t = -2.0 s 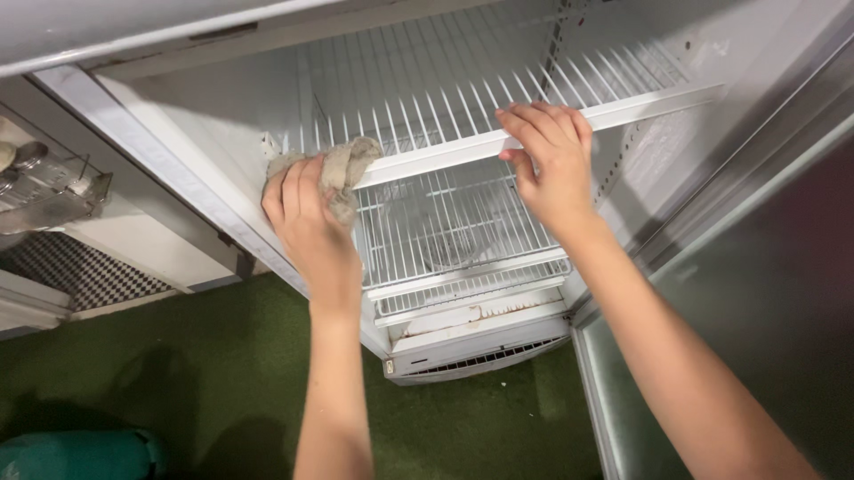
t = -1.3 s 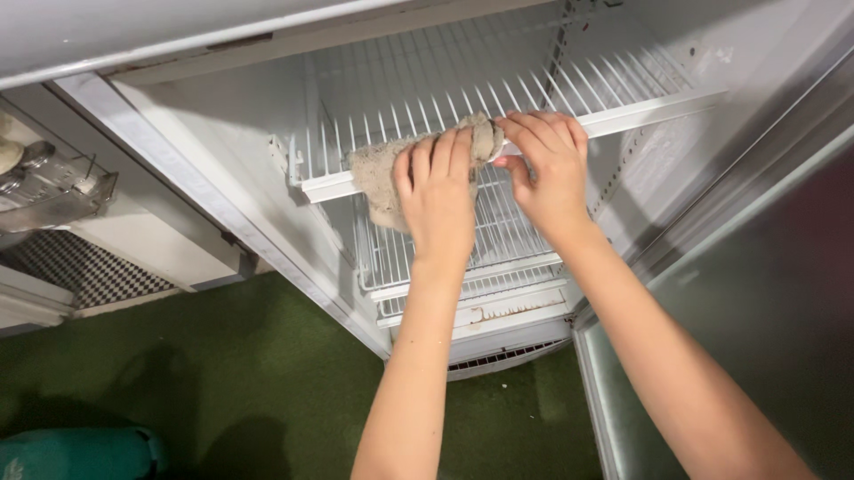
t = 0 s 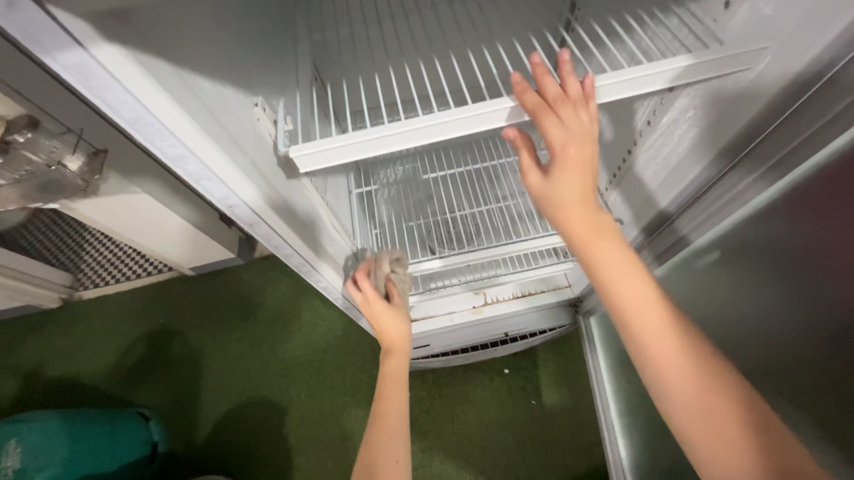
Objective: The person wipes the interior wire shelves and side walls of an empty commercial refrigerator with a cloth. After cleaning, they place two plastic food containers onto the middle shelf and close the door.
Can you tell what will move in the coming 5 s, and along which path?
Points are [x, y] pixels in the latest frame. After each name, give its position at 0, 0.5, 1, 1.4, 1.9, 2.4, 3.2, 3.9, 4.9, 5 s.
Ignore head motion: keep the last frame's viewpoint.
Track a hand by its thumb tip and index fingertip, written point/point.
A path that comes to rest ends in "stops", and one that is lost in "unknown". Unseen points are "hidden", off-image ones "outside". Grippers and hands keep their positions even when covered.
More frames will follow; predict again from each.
beige cleaning cloth: [383, 272] [406, 256] [419, 236] [466, 248] [566, 224] [523, 228] [532, 228] [438, 247] [539, 229] [524, 233]
left hand: [386, 280]/[371, 262] [408, 257]/[398, 237] [410, 271]/[388, 237] [421, 293]/[406, 249] [424, 303]/[410, 247] [421, 298]/[407, 245] [347, 249]/[354, 227] [360, 257]/[360, 223] [420, 299]/[437, 254] [422, 300]/[434, 254]
right hand: [506, 137]/[511, 92] [436, 298]/[418, 252] [418, 273]/[405, 241] [493, 265]/[462, 235] [579, 246]/[564, 211] [519, 259]/[506, 225] [550, 256]/[530, 216] [462, 270]/[428, 242] [561, 261]/[531, 223] [553, 263]/[516, 229]

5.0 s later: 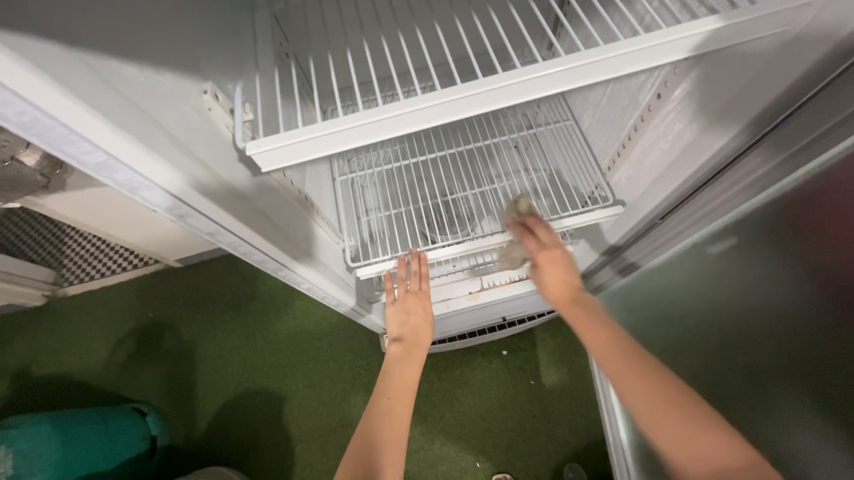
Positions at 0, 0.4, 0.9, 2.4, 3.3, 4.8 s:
beige cleaning cloth: [518, 231] [502, 226] [595, 210] [423, 242] [407, 256] [471, 253]
left hand: [410, 305]/[421, 255] [412, 304]/[419, 255] [418, 302]/[417, 253] [423, 286]/[445, 234] [410, 286]/[420, 253] [452, 248]/[444, 228]
right hand: [550, 262]/[509, 226] [538, 253]/[494, 232] [595, 234]/[590, 197] [501, 263]/[480, 236] [498, 258]/[479, 235] [478, 260]/[473, 226]

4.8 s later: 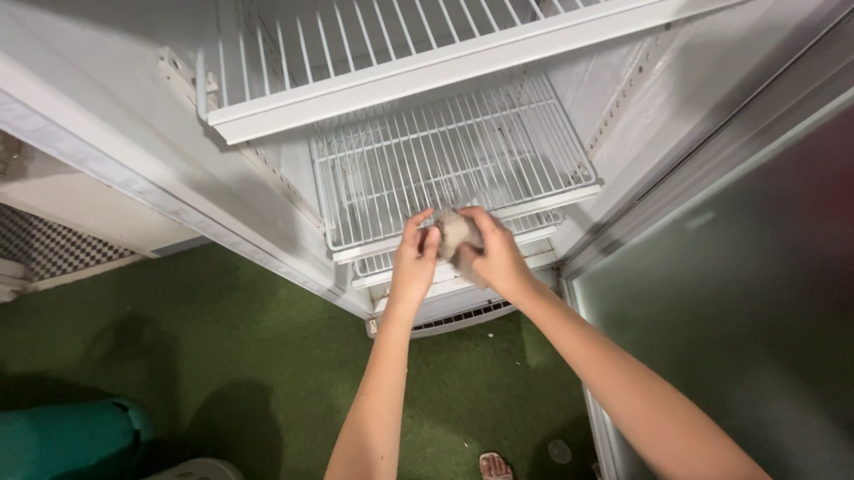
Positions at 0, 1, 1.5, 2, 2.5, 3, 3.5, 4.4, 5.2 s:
beige cleaning cloth: [456, 239] [576, 230] [577, 247] [637, 343] outside hidden hidden hidden hidden
left hand: [437, 234]/[429, 214] [415, 287]/[422, 237] [452, 284]/[448, 283] [538, 350]/[532, 344] outside unknown
right hand: [462, 246]/[458, 211] [595, 222]/[597, 203] [594, 246]/[595, 221] [661, 355]/[672, 299] outside unknown

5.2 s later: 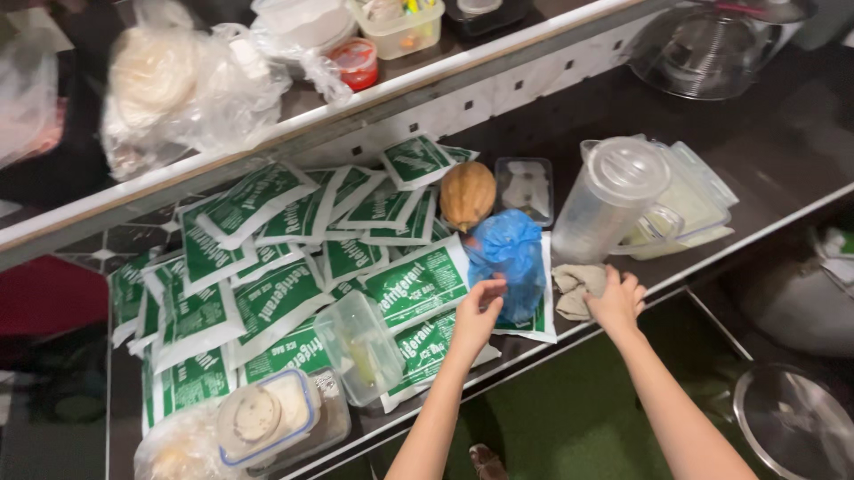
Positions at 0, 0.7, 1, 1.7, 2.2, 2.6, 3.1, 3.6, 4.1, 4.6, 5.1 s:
beige cleaning cloth: [580, 289] [596, 278] [596, 278] [596, 278] [596, 278] [596, 278] [596, 278] [596, 278] [596, 278] [596, 278] hidden
large clear food container with blue-trimmed clip lid: [683, 200] [683, 200] [683, 200] [683, 200] [659, 182] [659, 181] [747, 129] [790, 72] [634, 129] [362, 340] outside
left hand: [500, 299]/[502, 283] [452, 271]/[446, 248] [489, 250]/[479, 223] [736, 224]/[719, 195] [671, 218]/[619, 206] [646, 208]/[615, 200] [735, 175]/[707, 151] [789, 128]/[743, 88] [648, 215]/[597, 169] [392, 465]/[308, 442] outside
right hand: [584, 295]/[606, 265] [512, 254]/[507, 232] [534, 235]/[537, 211] [740, 179]/[748, 161] [709, 195]/[721, 181] [704, 196]/[692, 195] [798, 156]/[793, 148] outside/[845, 96] [709, 147]/[687, 134] [446, 314]/[431, 299] outside

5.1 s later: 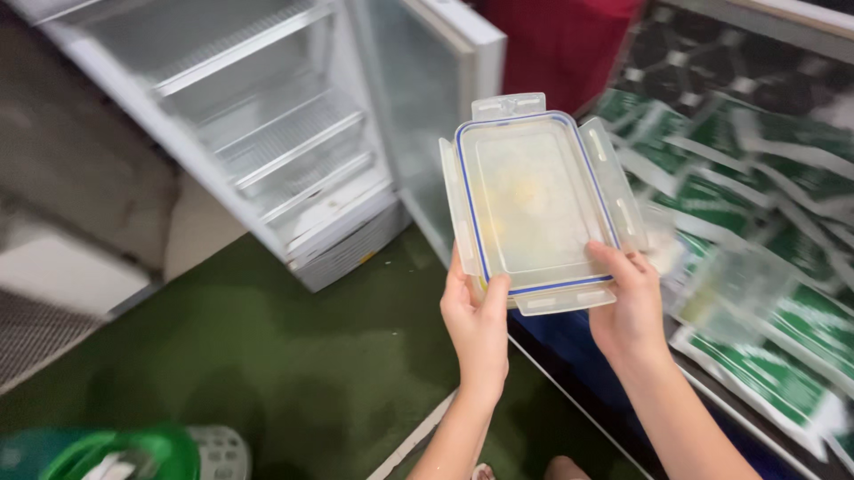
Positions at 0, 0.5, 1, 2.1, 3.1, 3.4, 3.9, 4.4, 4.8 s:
large clear food container with blue-trimmed clip lid: [536, 207] [361, 186] [312, 161] [251, 114] [220, 104] [226, 117] [220, 110] [214, 103] [209, 98]
left hand: [502, 275]/[469, 227] [360, 249]/[325, 221] [317, 215]/[290, 200] [259, 156]/[249, 153] [230, 143]/[221, 145] [233, 147]/[220, 152] [221, 138]/[220, 144] [200, 122]/[209, 116] [211, 115]/[215, 116]
right hand: [598, 244]/[592, 226] [427, 203]/[420, 192] [370, 175]/[365, 171] [295, 128]/[296, 126] [252, 119]/[252, 117] [255, 126]/[258, 123] [242, 115]/[243, 118] [233, 94]/[233, 97] [231, 91]/[233, 92]

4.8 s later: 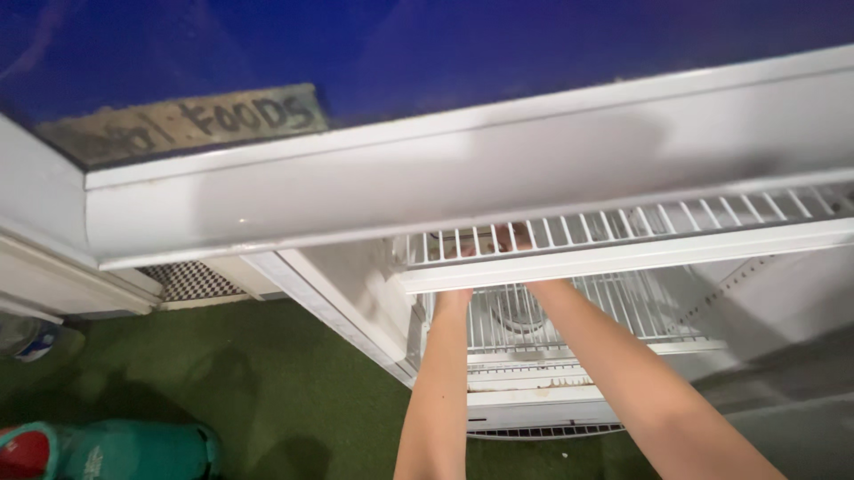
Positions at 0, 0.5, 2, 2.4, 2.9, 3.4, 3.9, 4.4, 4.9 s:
large clear food container with blue-trimmed clip lid: [478, 244] [452, 238] [452, 238] [452, 238] hidden hidden hidden hidden hidden
left hand: [457, 240]/[458, 232] [484, 279]/[465, 269] unknown
right hand: [507, 224]/[503, 212] [528, 264]/[526, 261] unknown

